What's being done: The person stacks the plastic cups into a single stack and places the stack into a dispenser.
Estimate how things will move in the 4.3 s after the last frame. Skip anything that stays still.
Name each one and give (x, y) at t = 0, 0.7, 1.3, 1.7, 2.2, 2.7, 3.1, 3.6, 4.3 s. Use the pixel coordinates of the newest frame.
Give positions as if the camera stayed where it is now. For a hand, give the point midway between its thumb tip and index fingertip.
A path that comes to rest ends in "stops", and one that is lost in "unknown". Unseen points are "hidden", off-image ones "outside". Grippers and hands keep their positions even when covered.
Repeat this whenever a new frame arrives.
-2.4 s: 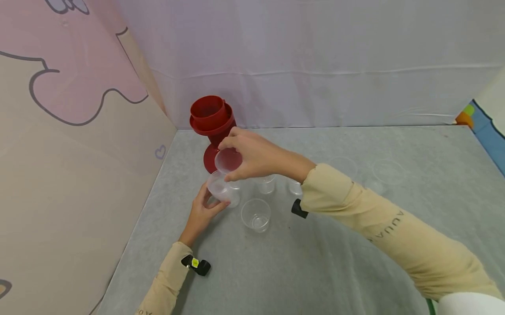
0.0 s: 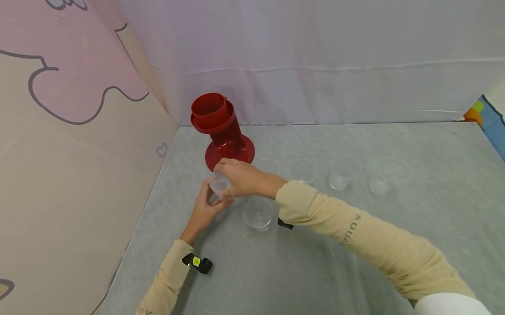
right hand: (215, 186) (238, 187) (261, 194) (260, 203) (254, 215) (248, 220) (250, 216) (250, 213) (248, 208)

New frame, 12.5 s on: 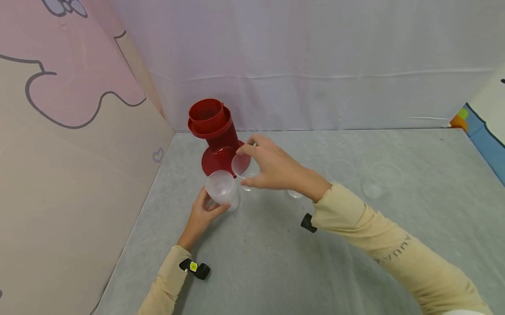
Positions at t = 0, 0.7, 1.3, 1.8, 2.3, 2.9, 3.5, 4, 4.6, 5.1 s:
clear plastic cup: (246, 170) (226, 163) (214, 168) (215, 180) (218, 187) stops
right hand: (238, 170) (217, 161) (204, 168) (209, 182) (211, 188) (218, 189) (237, 183) (249, 182) (268, 185) (280, 183)

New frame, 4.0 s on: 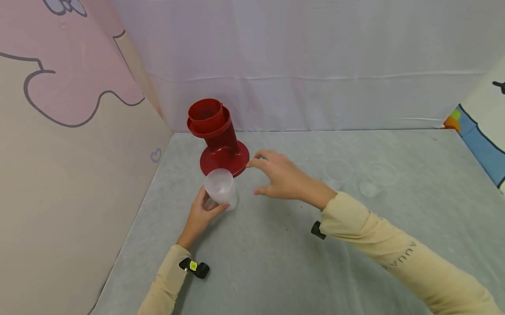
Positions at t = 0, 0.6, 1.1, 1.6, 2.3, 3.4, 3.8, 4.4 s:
clear plastic cup: (295, 176) (295, 176) (295, 176) (293, 179) (293, 176) (287, 172) (283, 169) (275, 168)
right hand: (248, 181) (266, 184) (278, 182) (284, 179) (285, 177) (276, 173) (272, 170) (265, 169)

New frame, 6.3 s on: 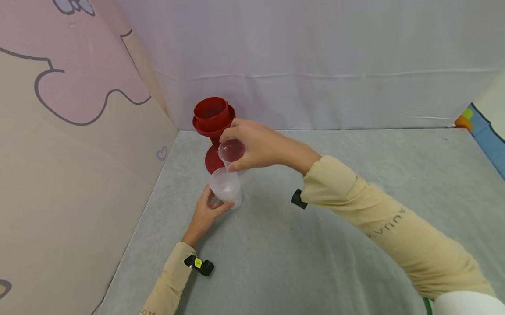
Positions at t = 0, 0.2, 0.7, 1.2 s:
clear plastic cup: (233, 158) (228, 158) (218, 162) (218, 171)
right hand: (224, 158) (218, 158) (208, 162) (207, 174)

